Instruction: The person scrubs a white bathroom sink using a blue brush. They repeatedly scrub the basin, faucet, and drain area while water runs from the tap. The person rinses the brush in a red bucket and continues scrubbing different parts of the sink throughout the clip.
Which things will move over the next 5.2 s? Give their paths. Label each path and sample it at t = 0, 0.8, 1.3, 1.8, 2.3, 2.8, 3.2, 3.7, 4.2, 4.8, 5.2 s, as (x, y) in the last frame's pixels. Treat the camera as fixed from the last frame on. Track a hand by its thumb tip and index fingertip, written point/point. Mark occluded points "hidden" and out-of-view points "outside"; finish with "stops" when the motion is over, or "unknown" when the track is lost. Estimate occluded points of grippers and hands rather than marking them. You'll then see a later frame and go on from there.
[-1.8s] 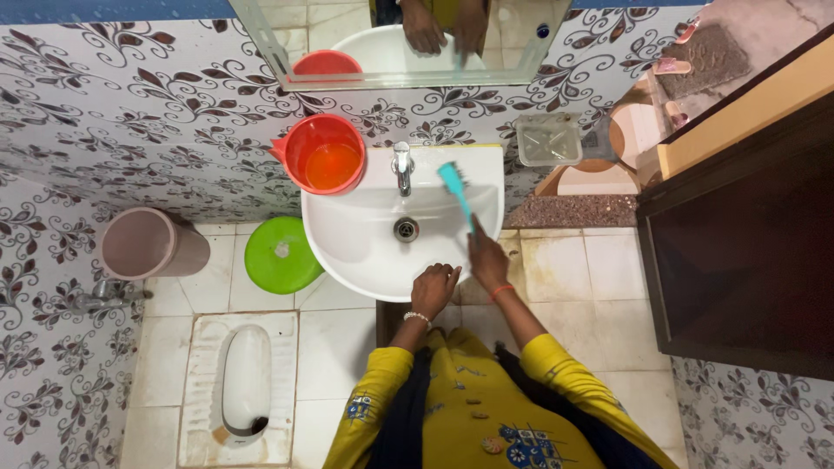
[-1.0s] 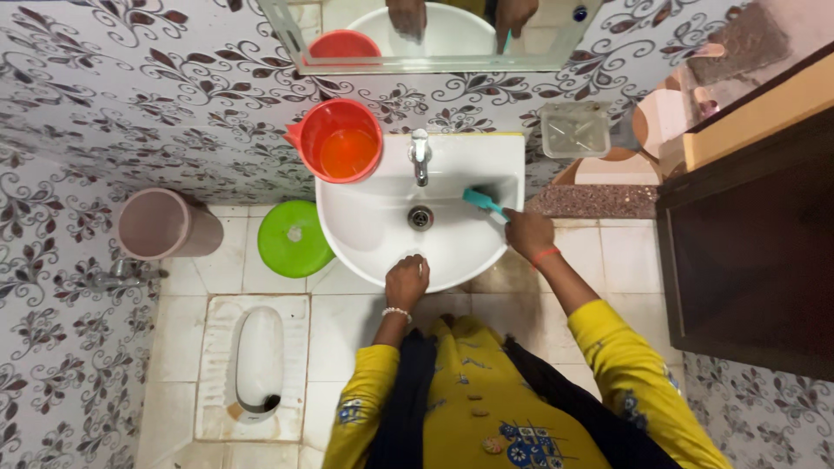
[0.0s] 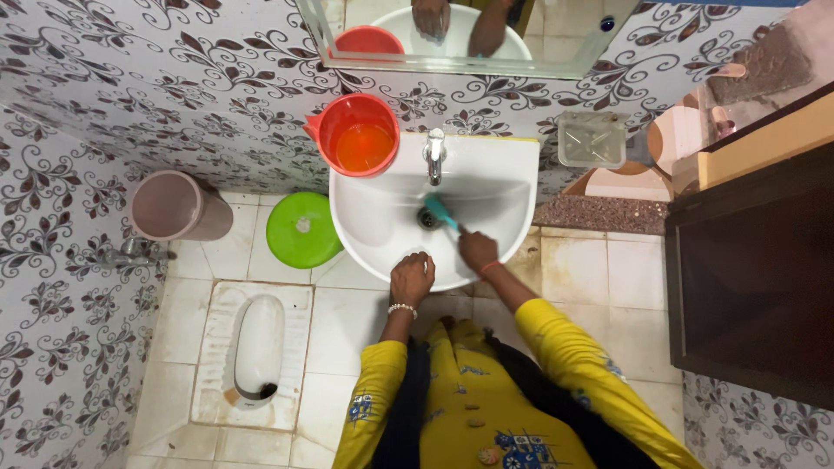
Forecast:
blue scrub brush: (446, 218) (524, 208) (500, 214) (439, 212) (508, 212) (420, 221) (461, 219) (423, 231) (479, 214) (463, 228) (436, 239)
left hand: (430, 258)/(425, 263) (429, 254)/(423, 260) (431, 258)/(425, 263) (431, 261)/(426, 265) (432, 262)/(427, 263) (398, 254)/(393, 259) stops
right hand: (460, 238)/(458, 226) (539, 233)/(539, 226) (507, 222)/(504, 223) (447, 217)/(450, 225) (525, 237)/(529, 228) (433, 239)/(433, 227) (477, 236)/(477, 226) (430, 253)/(433, 243) (493, 238)/(494, 230) (475, 244)/(477, 239) (448, 257)/(450, 251)

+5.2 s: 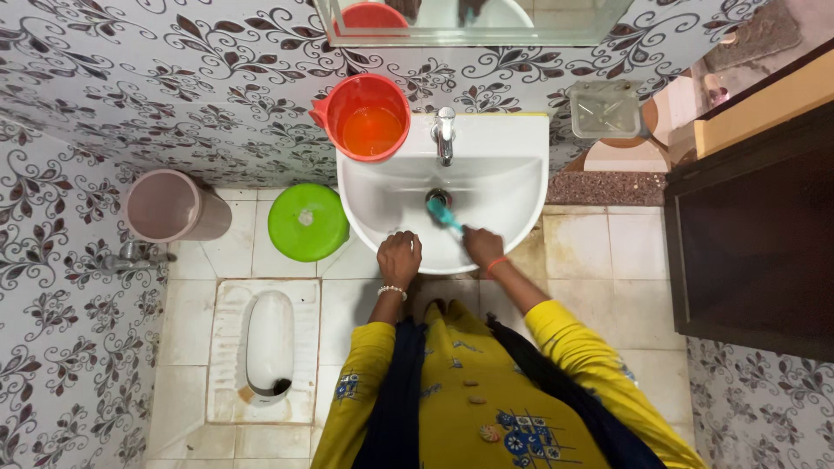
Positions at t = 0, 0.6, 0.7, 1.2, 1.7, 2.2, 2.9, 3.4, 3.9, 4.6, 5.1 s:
blue scrub brush: (448, 219) (499, 195) (501, 194) (431, 232) (468, 210) (481, 201) (432, 221) (452, 204) (460, 203) (409, 212) (414, 219)
left hand: (416, 235)/(412, 240) (417, 236)/(413, 240) (417, 236)/(413, 240) (417, 236)/(414, 236) (417, 237)/(413, 241) (424, 248)/(417, 251) (418, 248)/(414, 253) (401, 238)/(399, 240) stops
right hand: (463, 236)/(463, 230) (512, 214)/(517, 213) (514, 212)/(518, 211) (453, 250)/(453, 245) (480, 225)/(483, 221) (494, 215)/(498, 213) (451, 238)/(451, 230) (462, 220)/(464, 215) (473, 217)/(475, 210) (430, 234)/(431, 223) (434, 238)/(436, 230)

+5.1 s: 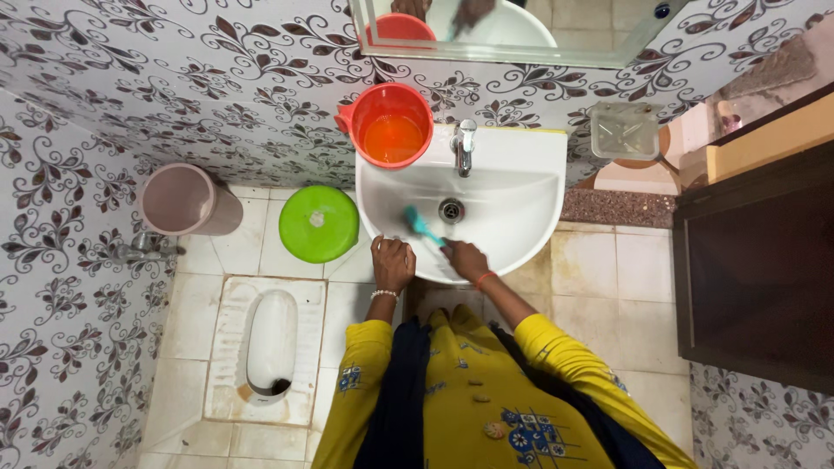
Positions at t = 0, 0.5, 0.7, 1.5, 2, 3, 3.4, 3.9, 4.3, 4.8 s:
blue scrub brush: (424, 229) (494, 223) (511, 207) (529, 206) (437, 247) (437, 235) (503, 205) (444, 238) (483, 233) (488, 230)
right hand: (442, 249)/(444, 242) (508, 235)/(512, 234) (524, 228)/(528, 227) (547, 226)/(548, 227) (453, 270)/(457, 264) (456, 254)/(457, 245) (517, 222)/(521, 221) (463, 255)/(463, 250) (498, 245)/(503, 246) (505, 246)/(504, 237)

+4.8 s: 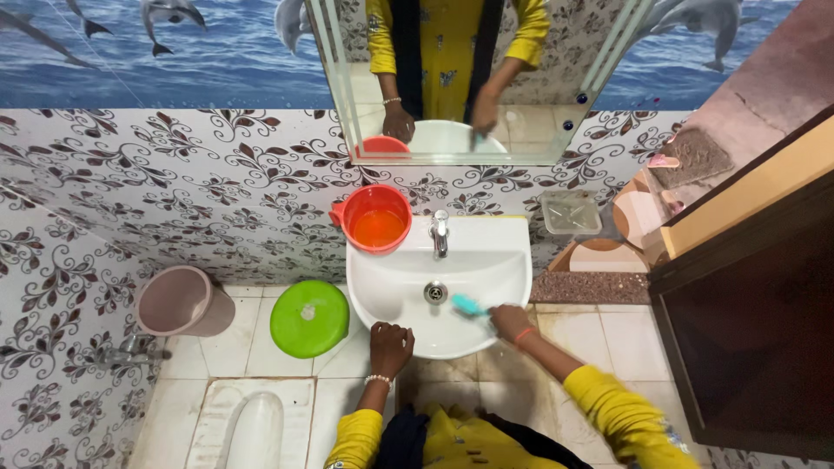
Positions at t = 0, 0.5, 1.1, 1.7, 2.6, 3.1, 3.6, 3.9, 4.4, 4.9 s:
blue scrub brush: (472, 309) (415, 318) (480, 297) (481, 300) (501, 287) (434, 333) (508, 303) (437, 334) (515, 288) (428, 328)
left hand: (409, 331)/(404, 338) (411, 327)/(407, 335) (411, 328)/(407, 336) (410, 329)/(406, 338) (411, 328)/(407, 336) (419, 330)/(413, 335) (424, 330)/(417, 334) (422, 335)/(414, 326) (419, 327)/(412, 322) (416, 316)/(412, 317)
right hand: (489, 322)/(487, 314) (433, 336)/(435, 333) (495, 306)/(497, 307) (500, 315)/(502, 315) (513, 302)/(516, 302) (449, 343)/(455, 351) (529, 325)/(530, 327) (458, 347)/(460, 348) (534, 305)/(534, 305) (451, 342)/(453, 339)

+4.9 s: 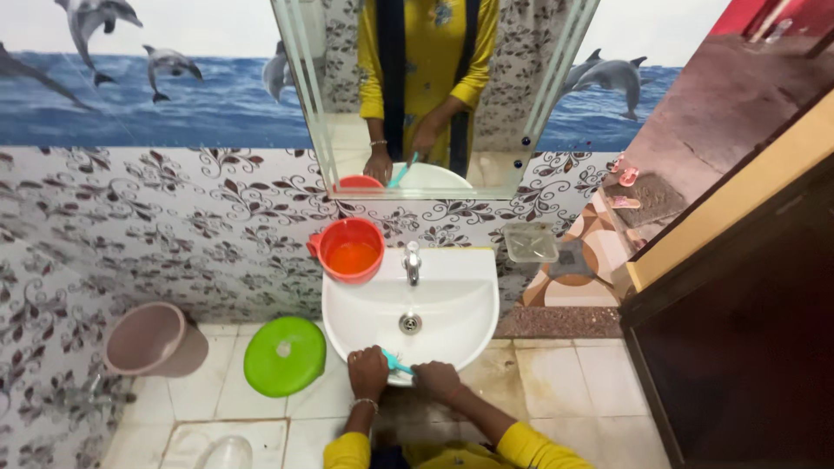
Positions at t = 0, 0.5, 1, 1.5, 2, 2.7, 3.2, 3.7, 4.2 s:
blue scrub brush: (396, 365) (466, 324) (439, 346) (388, 356) (456, 337) (477, 322) (386, 361) (470, 313) (405, 363)
right hand: (419, 379)/(421, 375) (481, 325)/(483, 326) (453, 350)/(456, 350) (401, 375)/(402, 372) (475, 347)/(479, 348) (496, 330)/(501, 333) (406, 378)/(408, 377) (488, 326)/(491, 326) (428, 374)/(429, 372)

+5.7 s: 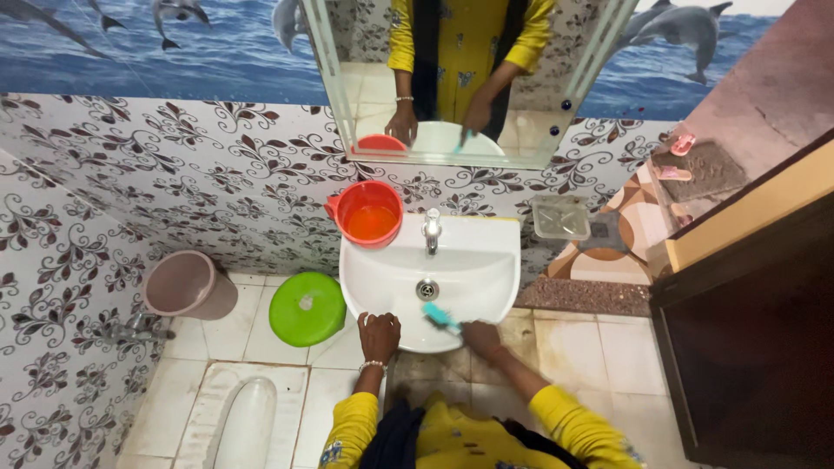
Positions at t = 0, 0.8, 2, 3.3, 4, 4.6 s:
blue scrub brush: (443, 319) (465, 309) (414, 322) (466, 312) (496, 274) (433, 314)
right hand: (455, 331)/(458, 328) (478, 320)/(483, 322) (437, 339)/(437, 335) (479, 319)/(482, 321) (519, 289)/(523, 293) (450, 322)/(452, 322)

